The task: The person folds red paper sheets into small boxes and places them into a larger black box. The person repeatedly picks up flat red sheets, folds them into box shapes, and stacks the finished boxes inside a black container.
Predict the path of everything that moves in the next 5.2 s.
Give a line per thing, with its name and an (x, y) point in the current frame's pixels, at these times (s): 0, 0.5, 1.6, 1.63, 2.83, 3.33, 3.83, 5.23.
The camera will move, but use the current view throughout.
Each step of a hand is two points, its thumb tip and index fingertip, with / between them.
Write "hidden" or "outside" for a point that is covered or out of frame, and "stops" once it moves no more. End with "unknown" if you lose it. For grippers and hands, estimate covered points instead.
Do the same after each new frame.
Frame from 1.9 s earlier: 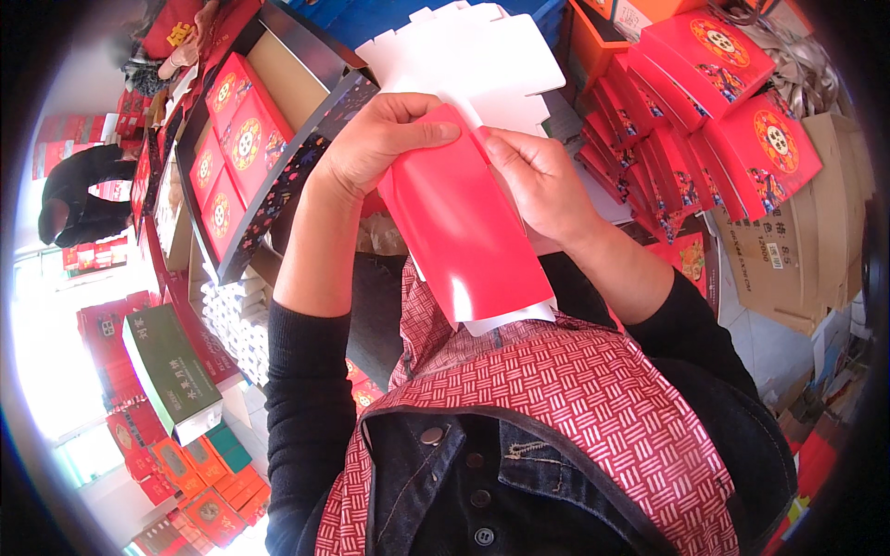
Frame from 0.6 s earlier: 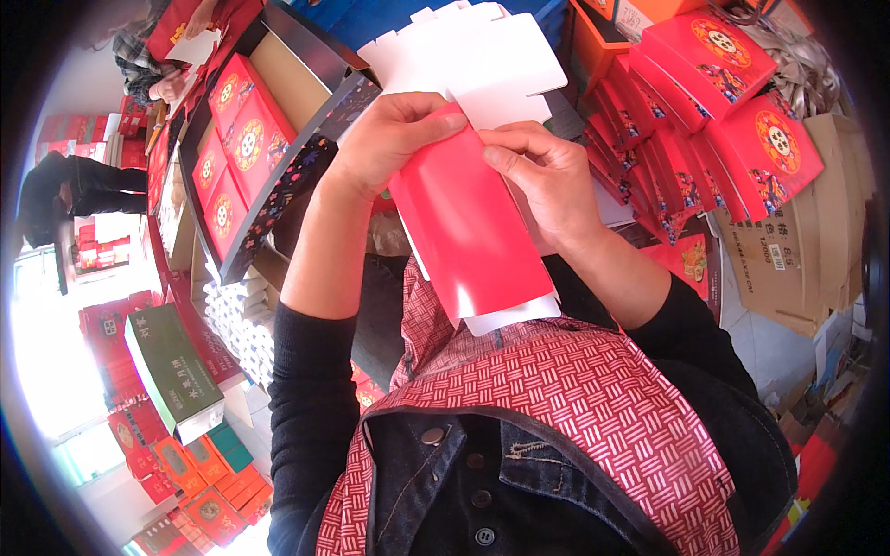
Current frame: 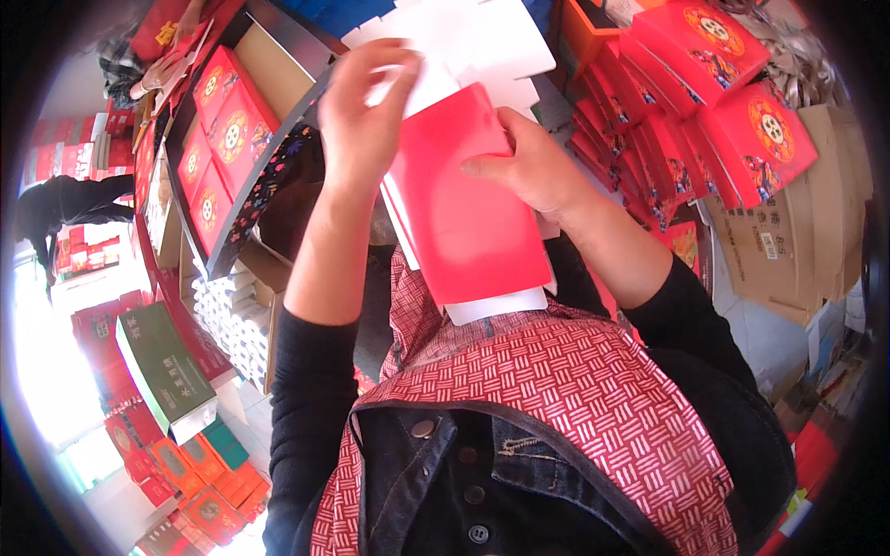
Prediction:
red paper box: (466, 202) (461, 212) (472, 222) (475, 222) (475, 218) (477, 212) (462, 226) (340, 372)
left hand: (408, 75)/(405, 71) (421, 179)/(376, 146) (406, 162)/(413, 141) (414, 162)/(420, 140) (413, 163)/(404, 142) (400, 156)/(399, 145) (397, 146)/(403, 145) (302, 363)/(295, 345)
right hand: (467, 164)/(469, 133) (475, 148)/(487, 81) (454, 93)/(462, 103) (445, 91)/(456, 100) (436, 123)/(422, 127) (485, 100)/(473, 102) (473, 144)/(458, 91) (301, 354)/(296, 346)

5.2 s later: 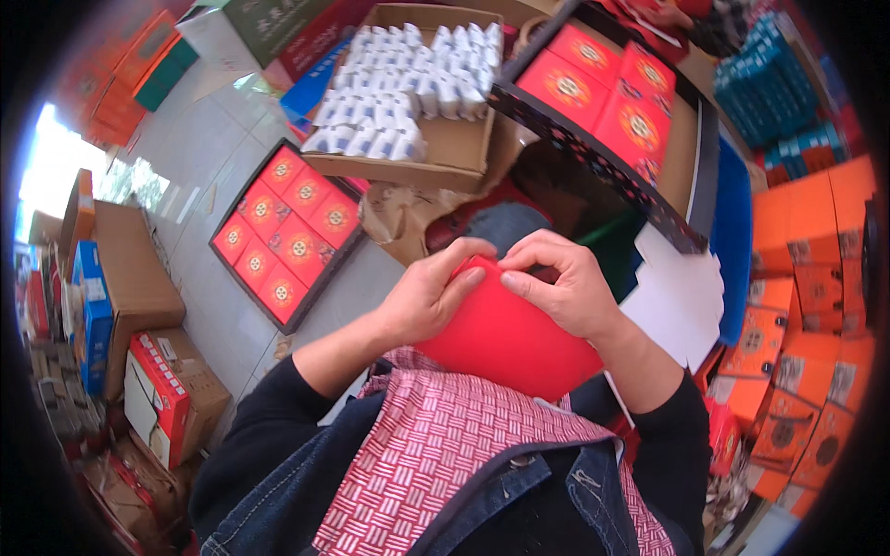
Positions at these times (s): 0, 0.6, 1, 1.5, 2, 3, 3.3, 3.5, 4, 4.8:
red paper box: (508, 334) (338, 245) (380, 215) (521, 271) (526, 308) (541, 301) (540, 302) (534, 301) (531, 304) (536, 310)
white wrapped mooncake packet: (407, 146) (441, 153) (410, 144) hidden hidden hidden hidden hidden hidden hidden
left hand: (477, 271)/(488, 252) (285, 274)/(308, 259) (311, 234)/(333, 219) (435, 278)/(434, 267) (512, 246)/(520, 216) (534, 250)/(559, 222) (533, 256)/(546, 180) (533, 259)/(548, 182) (537, 271)/(554, 206) (542, 271)/(563, 240)
right hand: (508, 279)/(507, 265) (433, 155)/(439, 151) (441, 113)/(453, 99) (573, 276)/(633, 225) (609, 292)/(594, 256) (587, 251)/(572, 238) (577, 254)/(560, 223) (573, 252)/(560, 221) (573, 254)/(558, 229) (567, 249)/(562, 244)

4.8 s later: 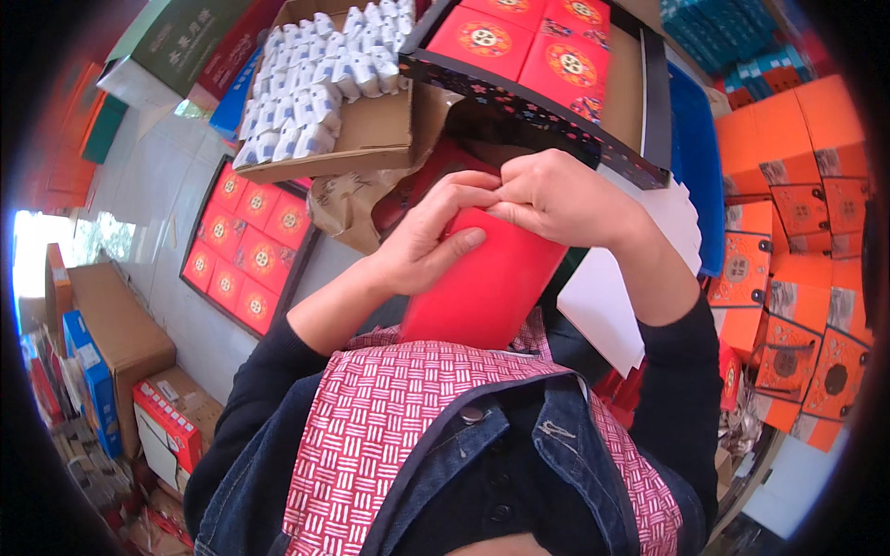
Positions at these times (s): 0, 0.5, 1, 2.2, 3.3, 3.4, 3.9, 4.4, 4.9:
red paper box: (480, 278) (481, 279) (482, 281) (716, 390) (725, 374) stops
red and white box sheet: (629, 271) (629, 271) (629, 271) (629, 271) (626, 247) stops
left hand: (477, 237)/(493, 200) (468, 225)/(482, 201) (493, 227)/(493, 208) (612, 268)/(600, 293) (548, 282)/(557, 262) (552, 287)/(557, 262) stops
right hand: (500, 208)/(497, 203) (566, 220)/(555, 205) (558, 247)/(550, 233) (691, 424)/(694, 416) (579, 335)/(599, 301) (581, 339)/(601, 301) (597, 342)/(606, 303) (604, 346)/(611, 308) (610, 338)/(610, 315)

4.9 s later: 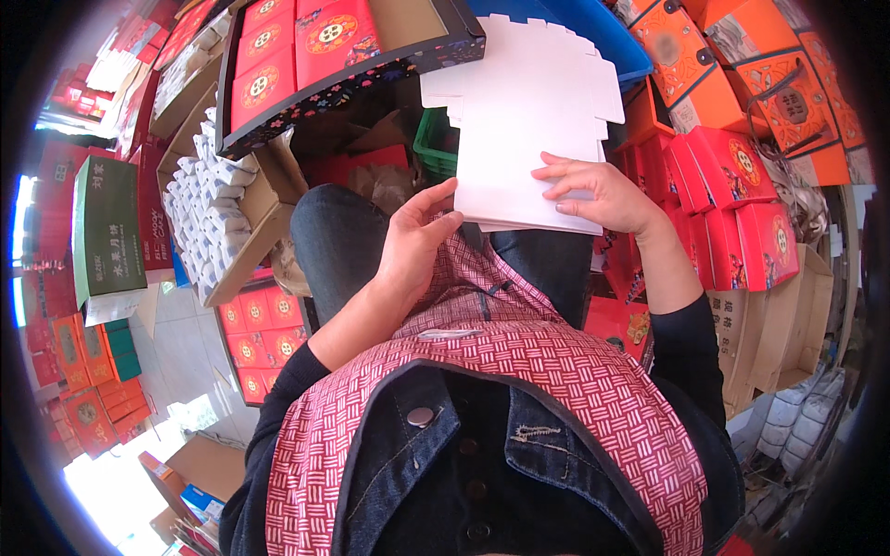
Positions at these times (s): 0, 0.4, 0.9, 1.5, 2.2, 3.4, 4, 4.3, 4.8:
red and white box sheet: (526, 125) (526, 126) (527, 124) (527, 126) (536, 190) (530, 186) (538, 202) stops
left hand: (456, 216)/(456, 182) (454, 211)/(454, 184) (453, 207)/(453, 177) (470, 202)/(466, 175) (457, 278)/(468, 253) (502, 78)/(507, 51) (514, 96)/(518, 87) (553, 99)/(512, 119) (536, 115)/(521, 122)
right hand: (564, 216)/(545, 194) (547, 230)/(533, 198) (568, 223)/(538, 191) (563, 212)/(542, 193) (654, 176)/(664, 166) (590, 101)/(590, 78) (597, 106)/(593, 100) (602, 115)/(605, 118) (586, 116)/(593, 115)

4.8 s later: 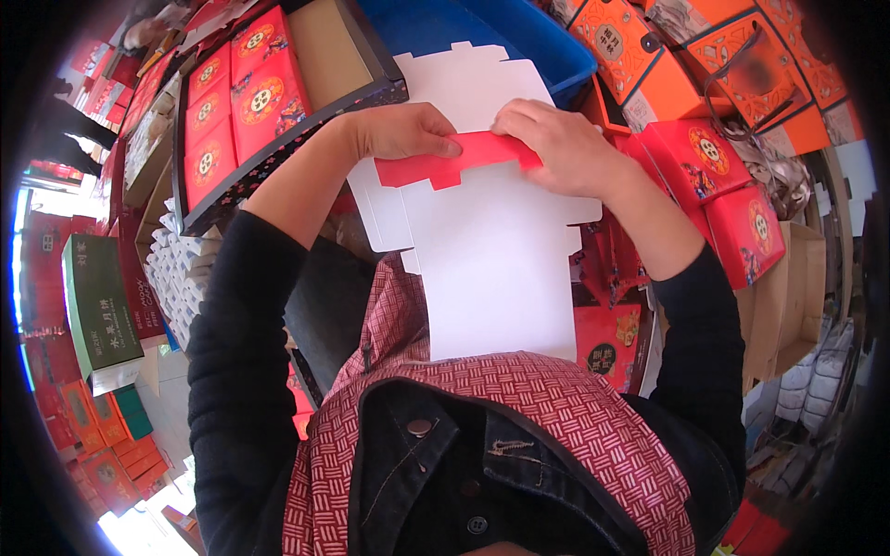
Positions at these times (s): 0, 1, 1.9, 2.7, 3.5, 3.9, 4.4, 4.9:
red and white box sheet: (489, 236) (497, 239) (497, 148) (488, 245) (476, 244) (476, 239) (477, 218) (478, 208)
left hand: (464, 152)/(454, 159) (409, 265)/(449, 221) (456, 210)/(445, 195) (407, 241)/(429, 228) (412, 275)/(436, 261) (413, 284)/(436, 261) (436, 302)/(446, 272) (424, 274)/(426, 271)
right hand: (514, 144)/(522, 142) (576, 257)/(549, 223) (549, 198)/(546, 187) (576, 252)/(556, 244) (528, 361)/(540, 323) (521, 334)/(528, 320) (527, 282)/(529, 280) (524, 278)/(543, 269)

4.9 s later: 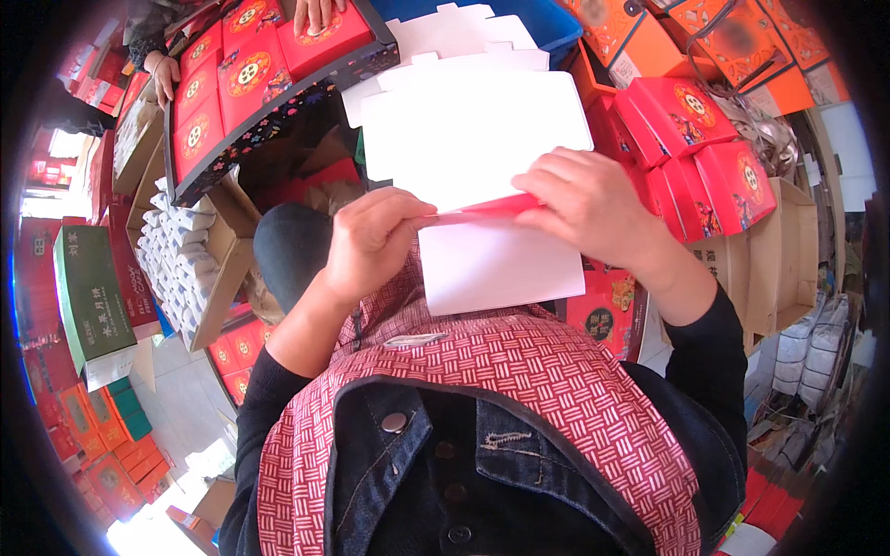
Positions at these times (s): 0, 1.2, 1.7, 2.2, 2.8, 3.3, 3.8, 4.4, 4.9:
red and white box sheet: (476, 146) (490, 243) (478, 252) (467, 255) (457, 257) (455, 257) (460, 257) (461, 264) (459, 256)
left hand: (422, 216)/(425, 211) (442, 262)/(447, 233) (430, 242)/(432, 229) (432, 260)/(435, 253) (434, 264)/(436, 257) (435, 266)/(436, 254) (439, 267)/(442, 248) (443, 272)/(443, 249) (446, 274)/(445, 248)
right hand: (524, 214)/(542, 204) (463, 134)/(472, 155) (433, 188)/(447, 213) (456, 236)/(448, 214) (445, 254)/(416, 186) (441, 253)/(410, 197) (435, 231)/(412, 200) (429, 229)/(413, 205) (450, 233)/(416, 203)

